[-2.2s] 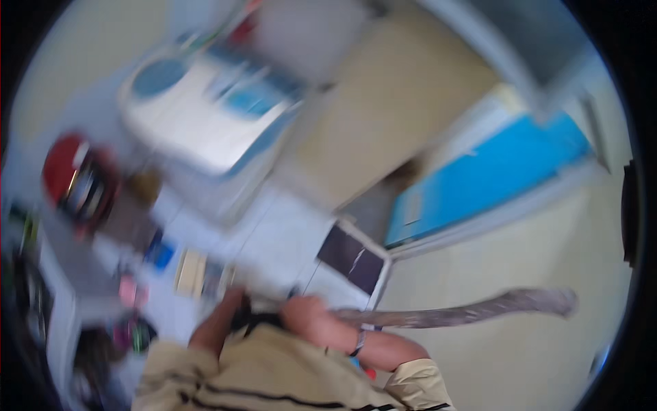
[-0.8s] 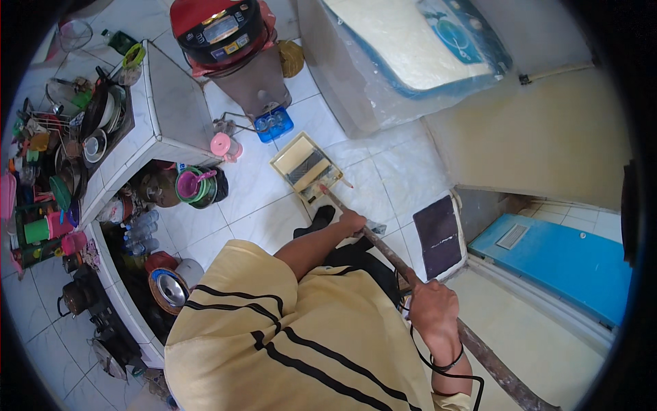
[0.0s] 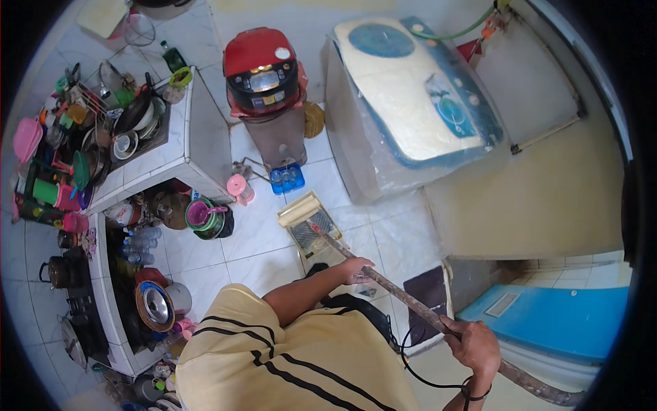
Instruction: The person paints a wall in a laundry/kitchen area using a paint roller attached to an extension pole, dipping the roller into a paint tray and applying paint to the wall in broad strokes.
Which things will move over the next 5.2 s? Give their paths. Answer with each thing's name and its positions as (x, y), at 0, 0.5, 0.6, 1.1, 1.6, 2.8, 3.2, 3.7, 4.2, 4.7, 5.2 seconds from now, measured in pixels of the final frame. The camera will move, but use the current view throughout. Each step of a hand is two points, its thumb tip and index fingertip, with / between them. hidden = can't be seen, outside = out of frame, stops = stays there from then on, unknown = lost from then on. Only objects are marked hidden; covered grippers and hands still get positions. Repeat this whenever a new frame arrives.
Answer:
paint roller on a long wooden pole: (365, 270) (352, 282) (340, 281) (281, 148) outside hidden hidden hidden hidden hidden hidden
left hand: (374, 264)/(371, 265) (349, 263)/(340, 260) (341, 262)/(325, 257) (319, 143)/(280, 128) outside (457, 57)/(446, 55) (460, 49)/(452, 47) (464, 46)/(455, 42) (475, 30)/(466, 24) (445, 0)/outside outside
right hand: (450, 339)/(448, 323) (466, 341)/(464, 320) (463, 338)/(460, 319) (428, 311)/(425, 309) (411, 238)/(407, 240) outside outside outside/(451, 2) outside outside unknown

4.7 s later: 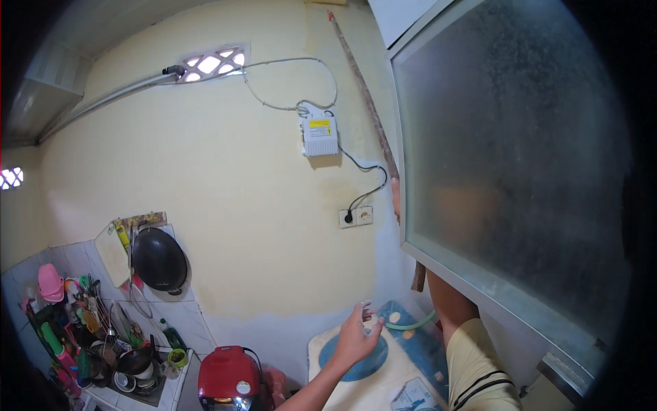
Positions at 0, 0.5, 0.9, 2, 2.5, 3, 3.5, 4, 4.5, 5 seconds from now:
paint roller on a long wooden pole: (375, 115) (362, 112) (363, 117) (393, 196) (385, 223) (342, 175) (351, 88) (366, 158) (393, 208) (374, 250)
left hand: (382, 321)/(369, 304) (350, 323)/(338, 306) (341, 327)/(330, 312) (354, 360)/(343, 338) (353, 370)/(343, 345) (308, 370)/(294, 341) (238, 351)/(225, 327) (251, 358)/(237, 338) (295, 359)/(281, 336) (303, 391)/(289, 360)
right hand: (403, 183)/(403, 207) (375, 167)/(377, 190) (376, 174)/(379, 199) (421, 303)/(418, 328) (409, 353)/(406, 371) (346, 245)/(346, 281) (358, 145)/(358, 174) (375, 239)/(372, 265) (414, 330)/(411, 354) (397, 395)/(396, 409)

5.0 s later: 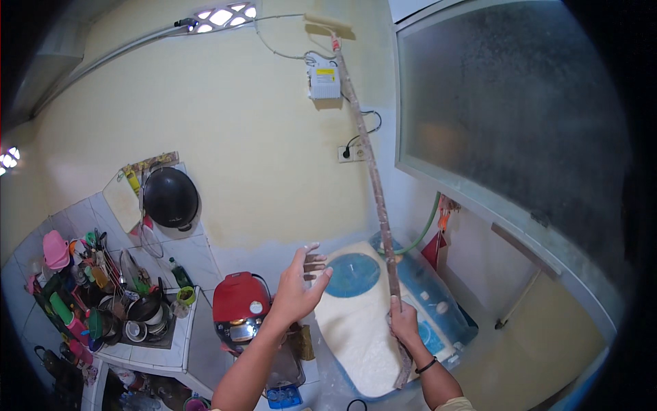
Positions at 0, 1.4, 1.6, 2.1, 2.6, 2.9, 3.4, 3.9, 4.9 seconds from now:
paint roller on a long wooden pole: (374, 173) (241, 364) (237, 390) outside outside outside outside outside outside
left hand: (329, 271)/(316, 247) (214, 363)/(231, 370) (201, 384)/(220, 389) outside outside outside outside outside outside
right hand: (394, 297)/(393, 313) outside outside outside outside outside unknown

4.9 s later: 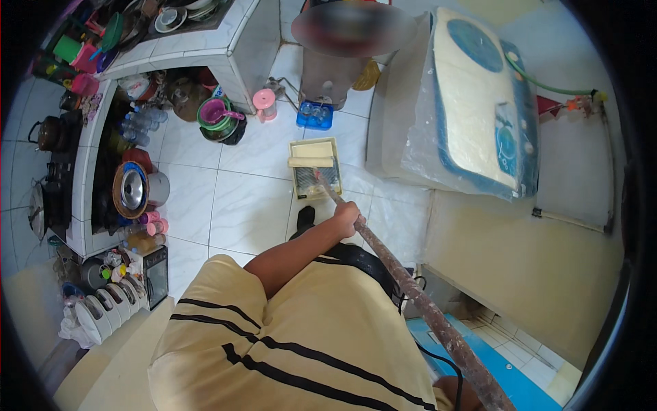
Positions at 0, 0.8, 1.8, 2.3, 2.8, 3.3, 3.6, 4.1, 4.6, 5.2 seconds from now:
left hand: (354, 205)/(358, 207) (356, 200)/(362, 201) (345, 196)/(349, 200) (343, 197)/(348, 200) (345, 201)/(350, 204) (353, 212)/(358, 213) (350, 206)/(353, 209) (354, 202)/(355, 205) (356, 201)/(358, 205) (358, 211)/(360, 218)

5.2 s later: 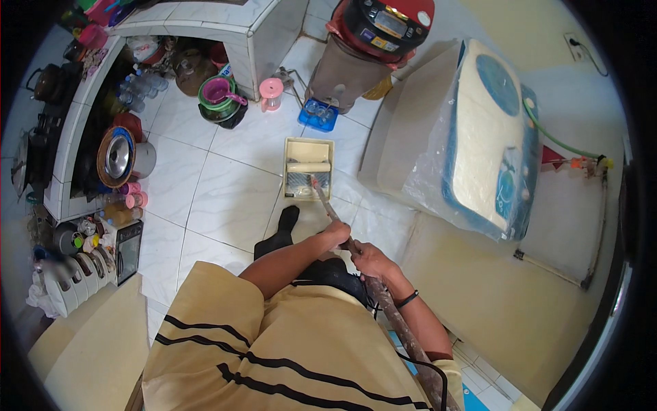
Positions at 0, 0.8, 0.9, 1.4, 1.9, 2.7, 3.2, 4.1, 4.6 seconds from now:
left hand: (347, 224)/(348, 231) (344, 216)/(341, 221) (345, 215)/(343, 222) (344, 237)/(342, 240) (345, 230)/(342, 231) (347, 226)/(343, 231) (346, 244)/(347, 248) (346, 221)/(345, 226) (345, 239)/(346, 243)
right hand: (353, 253)/(347, 247) (348, 240)/(346, 237) (349, 241)/(346, 237) (349, 263)/(348, 259) (350, 250)/(347, 248) (351, 252)/(349, 249) (352, 269)/(353, 269) (351, 245)/(350, 245) (355, 267)/(354, 266)

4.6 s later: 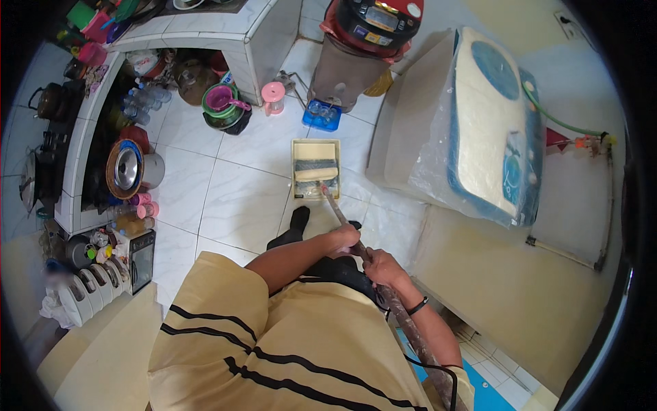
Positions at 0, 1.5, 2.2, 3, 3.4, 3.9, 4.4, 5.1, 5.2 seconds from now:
paint roller on a long wooden pole: (361, 251) (360, 254) (364, 246) (357, 238) (360, 248) (355, 234) (363, 244) (354, 228) (355, 231)
left hand: (356, 235)/(357, 239) (360, 239)/(360, 246) (362, 228)/(362, 235) (356, 222)/(356, 226) (360, 229)/(359, 239) (356, 218)/(354, 226) (361, 230)/(362, 236) (353, 212)/(353, 219) (355, 215)/(355, 222)
right hand: (366, 261)/(366, 260) (367, 262)/(368, 267) (370, 255)/(371, 259) (359, 245)/(362, 248) (363, 255)/(365, 261) (357, 240)/(358, 245) (367, 252)/(370, 257) (357, 238)/(360, 242) (356, 242)/(360, 244)

